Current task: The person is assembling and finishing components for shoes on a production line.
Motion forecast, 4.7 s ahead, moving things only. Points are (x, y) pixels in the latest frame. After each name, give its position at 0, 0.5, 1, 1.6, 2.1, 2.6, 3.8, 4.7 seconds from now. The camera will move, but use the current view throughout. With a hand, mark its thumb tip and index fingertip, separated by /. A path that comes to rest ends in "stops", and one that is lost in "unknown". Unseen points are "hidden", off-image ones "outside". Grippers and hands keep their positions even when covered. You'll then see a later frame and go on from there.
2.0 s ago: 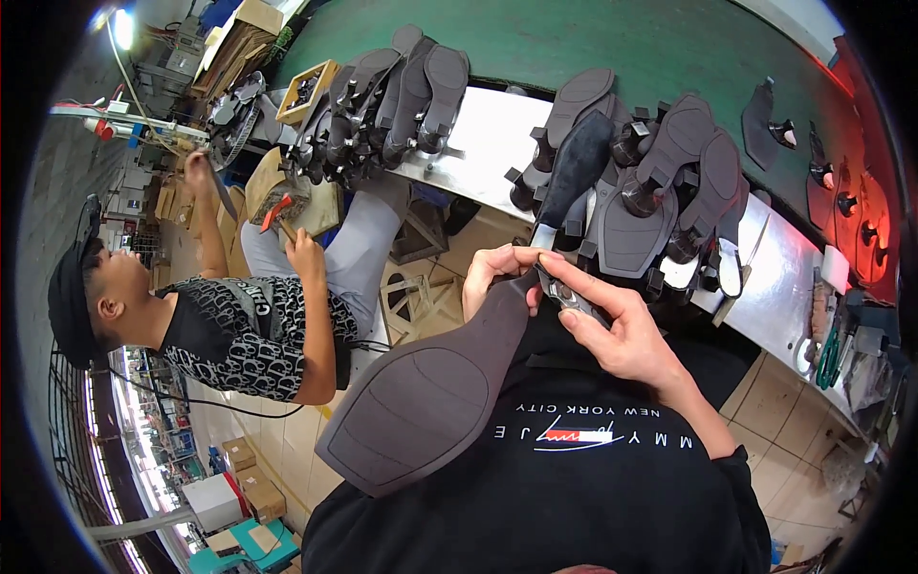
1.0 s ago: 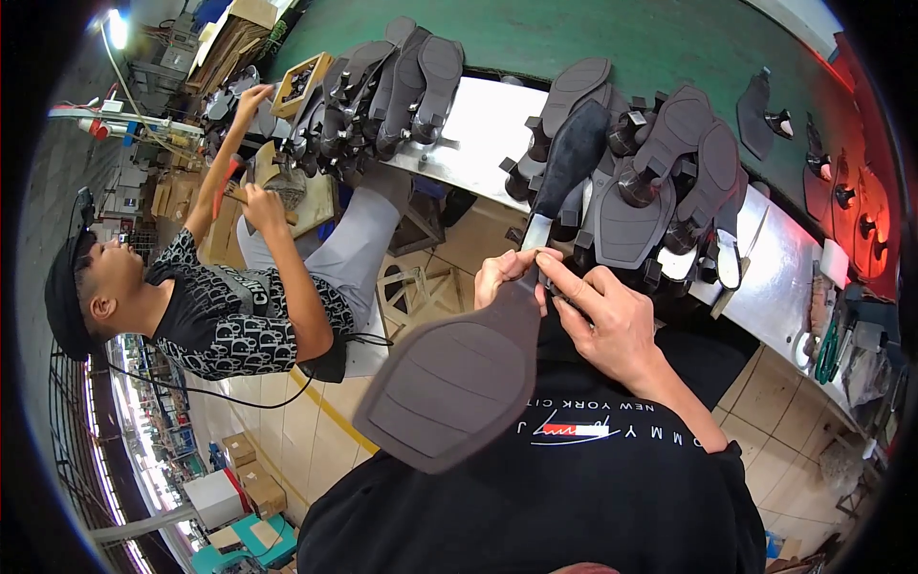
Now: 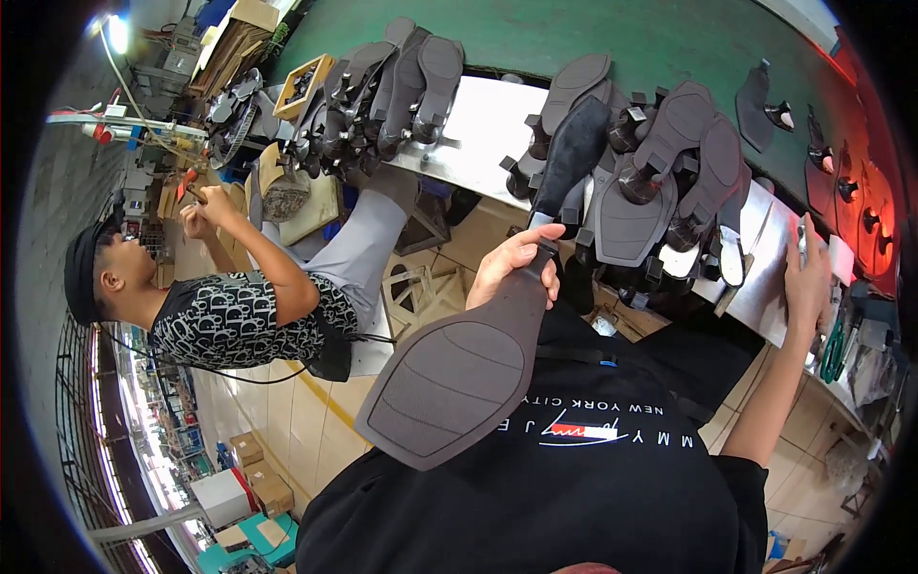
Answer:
dark shoe sole with attached heel: (466, 366) (507, 436) (503, 427) (489, 405) (507, 419) (448, 356) (454, 392) (477, 392)
silver and black utility knife: (802, 244) (798, 281) stops
wooden-handled awl: (742, 270) (742, 270) (659, 324) (600, 329) (595, 326) (596, 330) (583, 340) (581, 328)
left hand: (528, 246)/(559, 234) (566, 308)/(588, 296) (567, 312)/(583, 307) (534, 271)/(578, 289) (533, 272)/(576, 294) (520, 263)/(582, 284) (536, 294)/(581, 318) (534, 290)/(578, 306)
right hand: (799, 244)/(813, 213) (754, 236)/(766, 201) (670, 334)/(655, 290) (607, 347)/(590, 300) (599, 348)/(583, 305) (600, 352)/(589, 292) (586, 357)/(574, 317) (583, 347)/(571, 301)

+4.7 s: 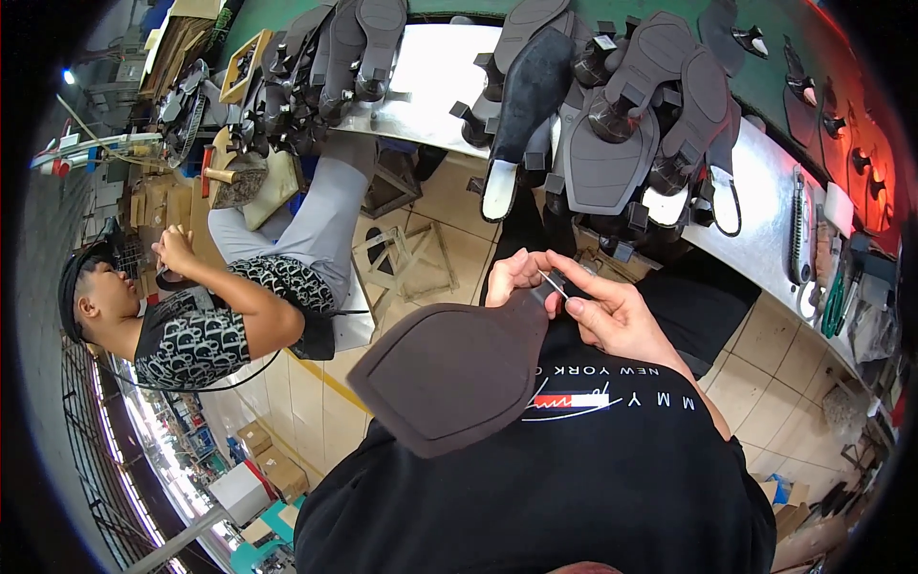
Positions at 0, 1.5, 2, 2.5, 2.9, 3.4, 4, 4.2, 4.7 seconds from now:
dark shoe sole with attached heel: (459, 366) (553, 387) (524, 389) (310, 182) (273, 40) (283, 21) stops
wooden-handled awl: (567, 296) (594, 278) (587, 281) (665, 260) (805, 201) (783, 172) (788, 216) stops
stack of heeled shoe soles: (610, 122) (610, 122) (610, 122) (610, 122) (610, 122) (610, 122) (620, 107) (617, 115) (592, 103)
left hand: (512, 246)/(563, 260) (555, 261)/(564, 223) (545, 260)/(567, 238) (405, 161)/(432, 141) (247, 76)/(234, 71) (446, 45)/(468, 62) (554, 68)/(540, 84) (539, 79)/(541, 87) (488, 112)/(531, 114)
right hand: (571, 308)/(554, 257) (590, 292)/(576, 249) (584, 296)/(568, 251) (668, 291)/(638, 267) (800, 215)/(808, 182) (757, 154)/(761, 143) (681, 126)/(671, 126) (673, 133)/(655, 136) (653, 143)/(634, 141)

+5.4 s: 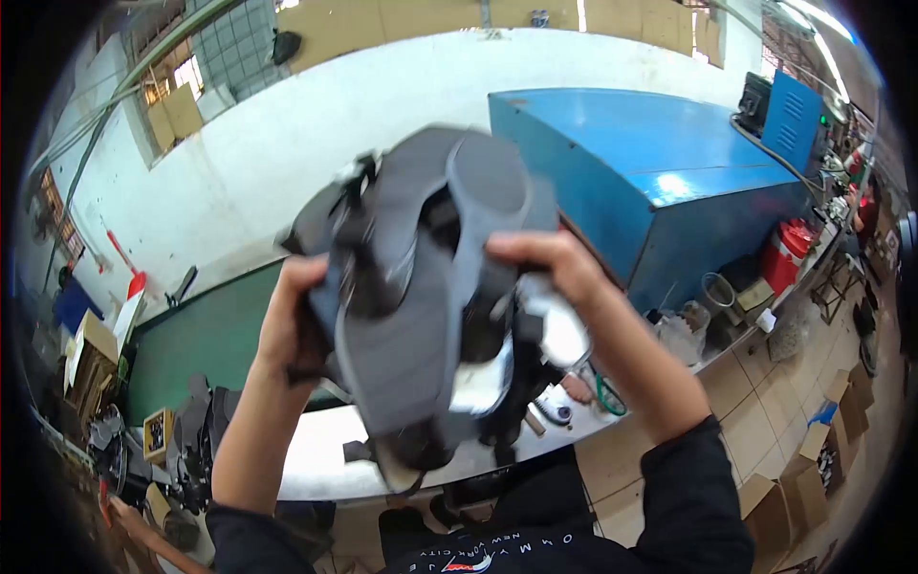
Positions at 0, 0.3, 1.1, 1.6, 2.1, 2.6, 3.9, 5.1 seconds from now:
stack of heeled shoe soles: (427, 294) (662, 124) (692, 161) stops
left hand: (318, 258)/(368, 251) (622, 65)/(642, 86) (610, 120)/(575, 112) (381, 426)/(382, 426) (365, 445)/(363, 464) (376, 441)/(365, 459) (379, 447)/(370, 462) (396, 468)/(390, 477)
right hand: (506, 246)/(481, 252) (709, 93)/(697, 102) (774, 164)/(764, 160) (629, 510)/(620, 511) (589, 525)/(574, 538) (592, 512)/(575, 529) (590, 506)/(577, 521) (598, 507)/(585, 526)

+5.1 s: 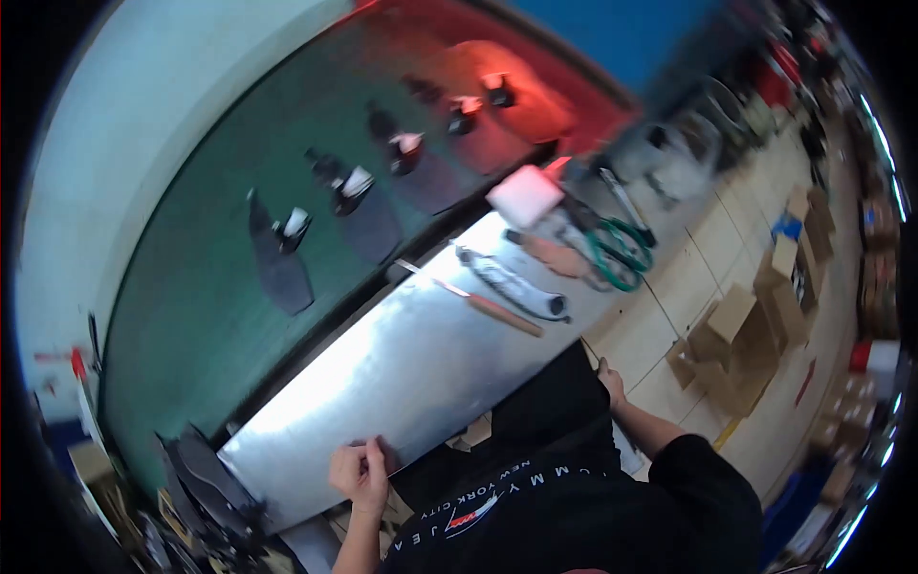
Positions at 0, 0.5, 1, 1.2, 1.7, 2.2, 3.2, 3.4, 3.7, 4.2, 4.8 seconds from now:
flat dark shoe sole: (280, 258) (280, 258) (280, 258) (280, 258) (280, 258) (280, 258) (306, 399) (449, 477) (468, 490) (504, 478) (462, 471)
black and white shoe heel: (290, 231) (290, 231) (290, 231) (290, 231) (290, 231) (290, 231) (273, 360) (428, 483) (451, 489) (443, 474) (414, 481)
left hand: (371, 443)/(371, 457) (387, 451)/(382, 464) (358, 436)/(360, 454) (340, 438)/(339, 434) (328, 423)/(324, 418) (288, 298)/(260, 292) (266, 380)/(263, 358) (425, 500)/(412, 476) (448, 506)/(437, 493) (439, 492)/(422, 472) (421, 499)/(400, 478)
right hand: (597, 360)/(589, 380) (632, 353)/(628, 368) (619, 353)/(608, 366) (636, 326)/(623, 339) (658, 319)/(641, 332) (625, 326)/(607, 330) (680, 321)/(657, 316) (542, 497)/(495, 446) (480, 508)/(424, 468) (489, 511)/(477, 462) (479, 491)/(438, 475)

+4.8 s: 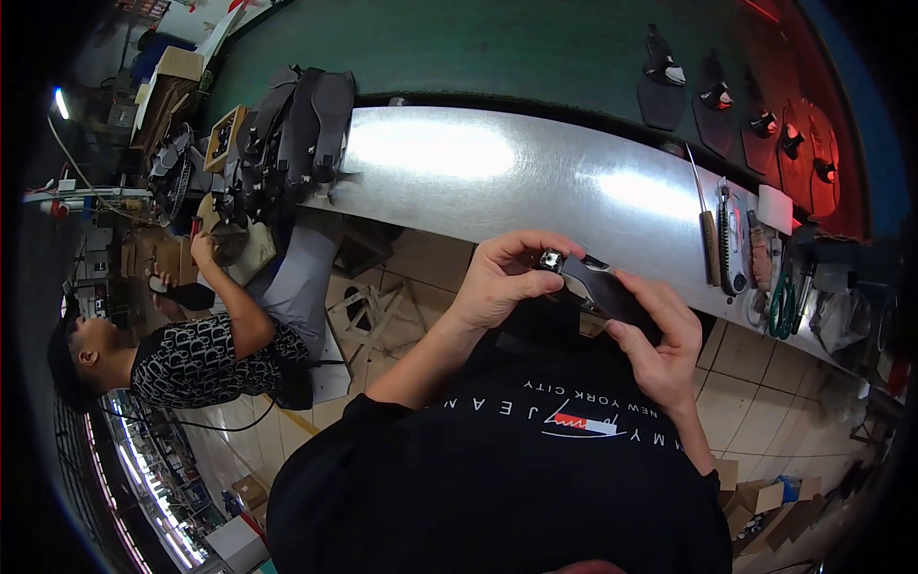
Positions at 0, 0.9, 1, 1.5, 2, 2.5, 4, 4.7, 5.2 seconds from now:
black and white shoe heel: (565, 267) (569, 273) (570, 274) (575, 293) (584, 297) (607, 282) (602, 268) (576, 308) (566, 312)
left hand: (555, 285)/(563, 252) (559, 292)/(570, 262) (561, 295)/(574, 262) (559, 303)/(586, 277) (556, 307)/(589, 279) (573, 294)/(609, 260) (585, 280)/(606, 252) (578, 288)/(596, 281) (585, 291)/(590, 291)
right hand: (615, 325)/(623, 273) (608, 332)/(616, 281) (611, 332)/(617, 282) (606, 329)/(615, 282) (611, 334)/(620, 287) (616, 322)/(627, 276) (605, 314)/(613, 301) (613, 313)/(627, 307) (603, 312)/(614, 305)

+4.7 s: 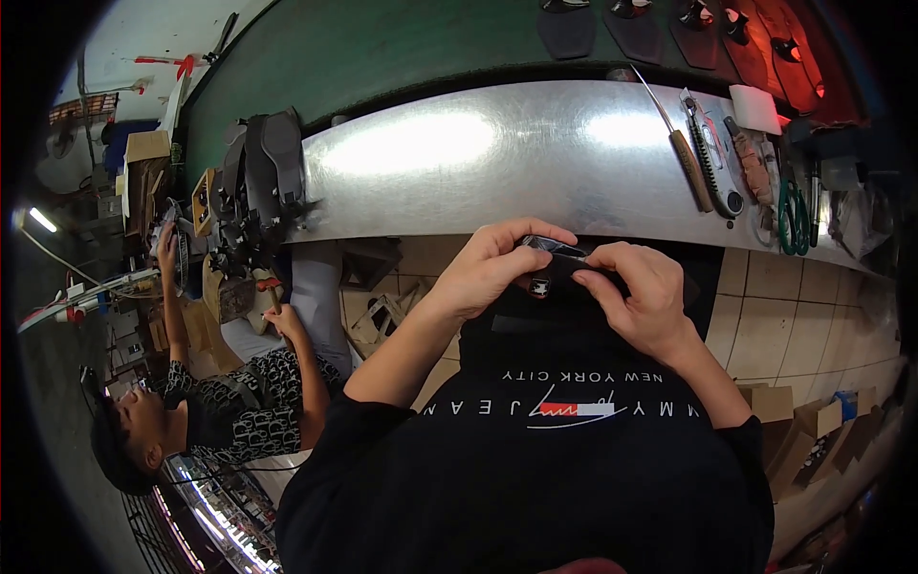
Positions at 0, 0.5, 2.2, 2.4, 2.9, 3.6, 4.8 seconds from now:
wooden-handled awl: (677, 141) (677, 141) (655, 169) (539, 268) (578, 249) (557, 231) (537, 240)
flat dark shoe sole: (581, 267) (581, 274) (519, 160) (568, 153) (631, 179) (599, 206) (483, 118)
black and white shoe heel: (541, 278) (533, 284) (479, 245) (506, 251) (526, 241) (489, 236) (505, 227)
left hand: (545, 254)/(567, 241) (555, 255)/(564, 253) (460, 214)/(478, 209) (493, 209)/(509, 218) (497, 186)/(535, 204) (403, 200)/(519, 205) (452, 166)/(505, 177)
right hand: (587, 272)/(600, 263) (578, 274)/(587, 264) (645, 164)/(634, 137) (553, 280)/(543, 217) (582, 269)/(568, 219) (572, 248)/(561, 233) (553, 253)/(550, 249)

